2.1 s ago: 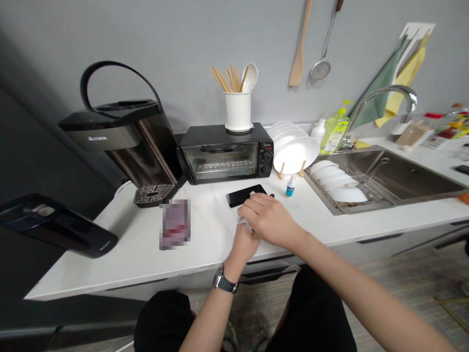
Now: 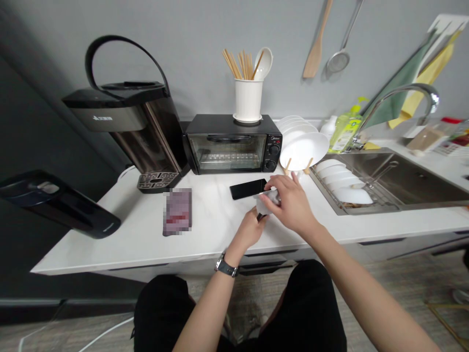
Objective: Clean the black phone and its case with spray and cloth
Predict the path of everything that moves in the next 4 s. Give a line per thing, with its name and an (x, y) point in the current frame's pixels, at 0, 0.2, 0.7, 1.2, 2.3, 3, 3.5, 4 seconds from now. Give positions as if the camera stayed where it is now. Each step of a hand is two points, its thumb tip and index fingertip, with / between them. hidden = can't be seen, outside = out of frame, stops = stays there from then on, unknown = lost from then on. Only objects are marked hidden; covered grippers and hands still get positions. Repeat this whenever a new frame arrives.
light gray cleaning cloth: (267, 201) (264, 205) (271, 200) (273, 200) (264, 211) (284, 204) (288, 191) (249, 224)
left hand: (266, 215)/(270, 210) (266, 216)/(270, 212) (265, 215)/(270, 206) (269, 212)/(272, 207) (268, 213)/(271, 208) (263, 224)/(265, 223) (264, 222)/(265, 225) (258, 226)/(259, 231)
right hand: (261, 195)/(264, 192) (259, 199)/(259, 194) (266, 193)/(271, 190) (283, 184)/(271, 186) (276, 192)/(261, 195) (292, 196)/(282, 199) (306, 203)/(293, 193) (244, 242)/(241, 216)

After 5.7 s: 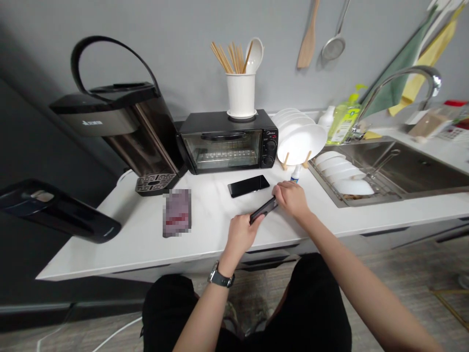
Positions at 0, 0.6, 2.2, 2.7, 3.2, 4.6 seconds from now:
light gray cleaning cloth: (282, 194) (289, 184) (242, 212) (253, 209) (265, 207) hidden
left hand: (260, 216)/(256, 229) (260, 216)/(256, 228) (253, 220)/(254, 228) (251, 222)/(254, 225) (251, 221)/(254, 222) (258, 215)/(255, 227)
right hand: (270, 189)/(270, 198) (273, 187)/(269, 196) (243, 216)/(243, 214) (243, 221)/(238, 219) (237, 223)/(231, 219) (267, 189)/(262, 197)

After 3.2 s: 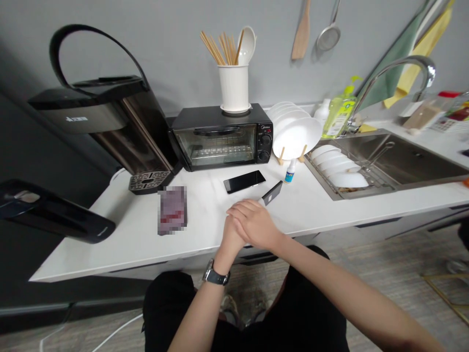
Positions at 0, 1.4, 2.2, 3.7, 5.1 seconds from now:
dark gray phone with white sticker: (266, 199) (256, 204) (265, 197) (265, 199) hidden
right hand: (233, 220)/(228, 215) (263, 184)/(258, 193) (239, 212)/(231, 209) (237, 214)/(229, 212) (235, 220)/(224, 215)

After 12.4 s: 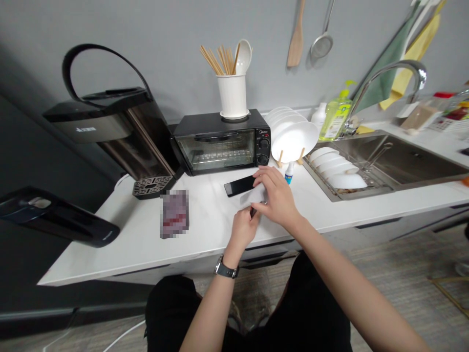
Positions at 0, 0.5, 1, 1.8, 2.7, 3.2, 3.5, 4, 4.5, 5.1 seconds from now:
dark gray phone with white sticker: (254, 210) (254, 205) (252, 205) hidden (253, 211) (248, 203) (248, 211) (252, 200) (253, 202) (254, 205)
light gray cleaning cloth: (258, 198) (253, 190) (249, 189) (244, 207) (251, 196) (247, 180) (244, 198) (251, 181) (238, 198) (280, 185)
left hand: (258, 211)/(259, 219) (258, 210)/(258, 219) (258, 210)/(257, 218) (256, 216)/(257, 221) (255, 216)/(258, 221) (257, 209)/(258, 216) (256, 212)/(258, 217) (258, 209)/(258, 214) (256, 209)/(258, 208) (246, 213)/(246, 196)
right hand: (248, 198)/(251, 189) (252, 193)/(250, 184) (248, 192)/(246, 184) (251, 205)/(233, 202) (252, 197)/(247, 192) (254, 184)/(245, 179) (249, 196)/(238, 186) (256, 184)/(245, 181) (239, 194)/(235, 192) (289, 177)/(282, 188)

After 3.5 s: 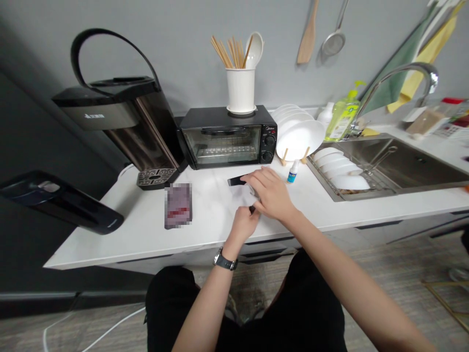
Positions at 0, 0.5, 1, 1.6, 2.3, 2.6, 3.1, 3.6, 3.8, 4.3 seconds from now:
dark gray phone with white sticker: (253, 206) (257, 195) (258, 198) (259, 201) (258, 205) stops
light gray cleaning cloth: (250, 194) (257, 177) (244, 193) (285, 183) (247, 206) (269, 205) (248, 210) (268, 204) (254, 208) (263, 215)
left hand: (260, 208)/(261, 213) (262, 205)/(261, 211) (260, 206)/(261, 204) (250, 209)/(251, 192) (240, 223)/(239, 190) (248, 223)/(242, 191) (244, 221)/(241, 192) (251, 223)/(244, 192) stops
right hand: (255, 191)/(245, 181) (262, 180)/(251, 177) (245, 189)/(241, 187) (295, 175)/(286, 186) (239, 233)/(238, 208) (268, 225)/(265, 204) (236, 228)/(238, 206) (269, 210)/(273, 193) (246, 213)/(253, 196) (266, 225)/(262, 208)

